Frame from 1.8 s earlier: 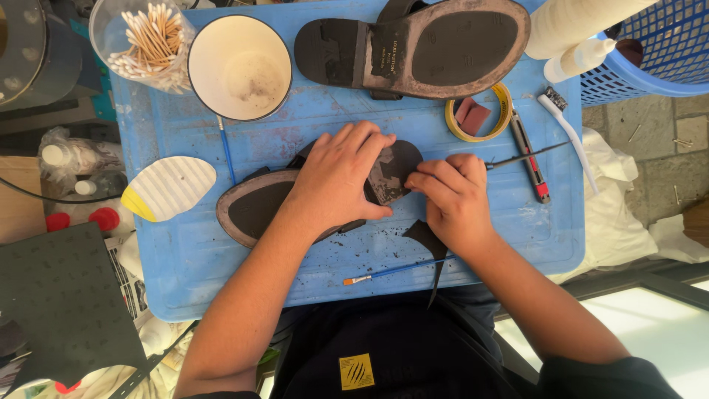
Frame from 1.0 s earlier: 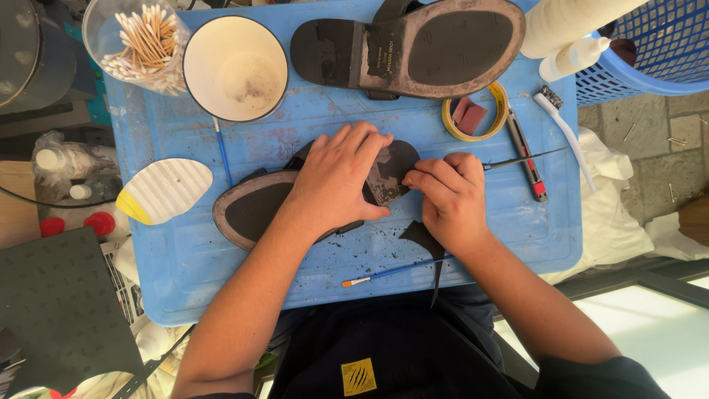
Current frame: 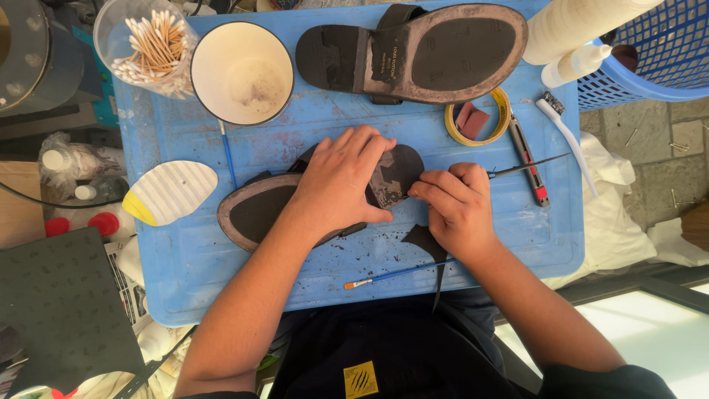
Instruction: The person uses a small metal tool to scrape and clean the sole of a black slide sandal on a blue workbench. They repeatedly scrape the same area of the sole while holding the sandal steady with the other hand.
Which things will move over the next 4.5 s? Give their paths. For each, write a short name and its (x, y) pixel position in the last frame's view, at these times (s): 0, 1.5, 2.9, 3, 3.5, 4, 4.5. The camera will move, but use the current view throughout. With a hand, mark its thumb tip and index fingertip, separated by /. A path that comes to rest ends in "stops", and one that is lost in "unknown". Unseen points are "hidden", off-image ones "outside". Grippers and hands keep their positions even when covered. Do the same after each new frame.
left hand: (386, 223)/(390, 143) (386, 224)/(390, 146) (387, 226)/(389, 145) (387, 226)/(389, 145) (388, 226)/(390, 143) (400, 227)/(391, 139) (396, 176)/(398, 138)
right hand: (431, 194)/(412, 190) (426, 193)/(408, 187) (422, 189)/(408, 184) (423, 191)/(407, 183) (422, 190)/(406, 185) (424, 195)/(416, 190) (433, 172)/(439, 161)

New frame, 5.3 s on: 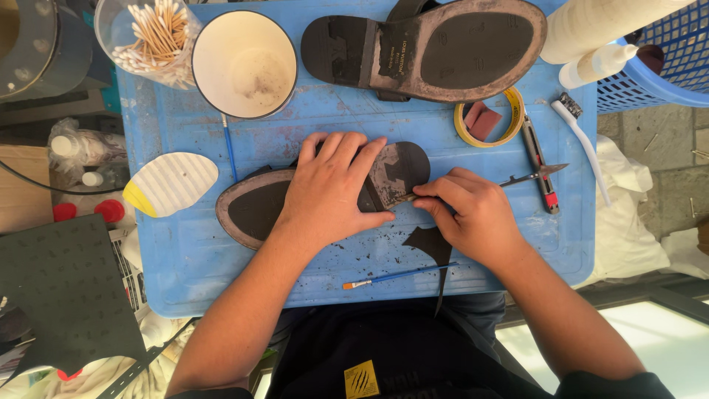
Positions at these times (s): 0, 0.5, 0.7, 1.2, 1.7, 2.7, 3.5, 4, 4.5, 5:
black slide sandal with worn heel: (322, 194) (322, 191) (322, 191) (322, 193) (322, 191) (323, 192) (314, 223) (313, 228) (321, 216) (316, 199)
thin metal scraping tool: (482, 186) (479, 188) (480, 189) (482, 193) (482, 196) (484, 194) (475, 203) (473, 197) (474, 202) (483, 189)
left hand: (388, 220)/(380, 139) (389, 215)/(376, 138) (391, 215)/(374, 138) (391, 216)/(374, 139) (391, 216)/(375, 139) (391, 218)/(375, 139) (381, 240)/(383, 190) (374, 245)/(386, 214) (390, 261)/(376, 253) (363, 240)/(347, 188)
right hand: (418, 203)/(421, 193) (414, 193)/(426, 190) (414, 190)/(426, 189) (414, 198)/(426, 197) (413, 194)/(426, 196) (415, 190)/(426, 191) (419, 204)/(429, 197) (412, 203)/(418, 187) (405, 201)/(410, 183) (410, 193)/(412, 173)

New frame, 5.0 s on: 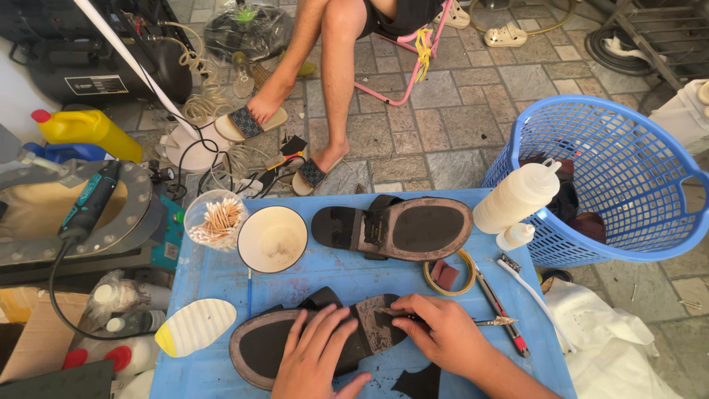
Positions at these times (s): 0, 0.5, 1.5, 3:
black slide sandal with worn heel: (323, 335) (320, 340) (322, 317) (322, 319)
left hand: (363, 375)/(348, 325) (362, 378)/(358, 308) (370, 353)/(361, 284) (370, 353)/(363, 286)
right hand: (397, 326)/(397, 310) (396, 331)/(394, 315) (392, 331)/(394, 321) (386, 334)/(389, 328)

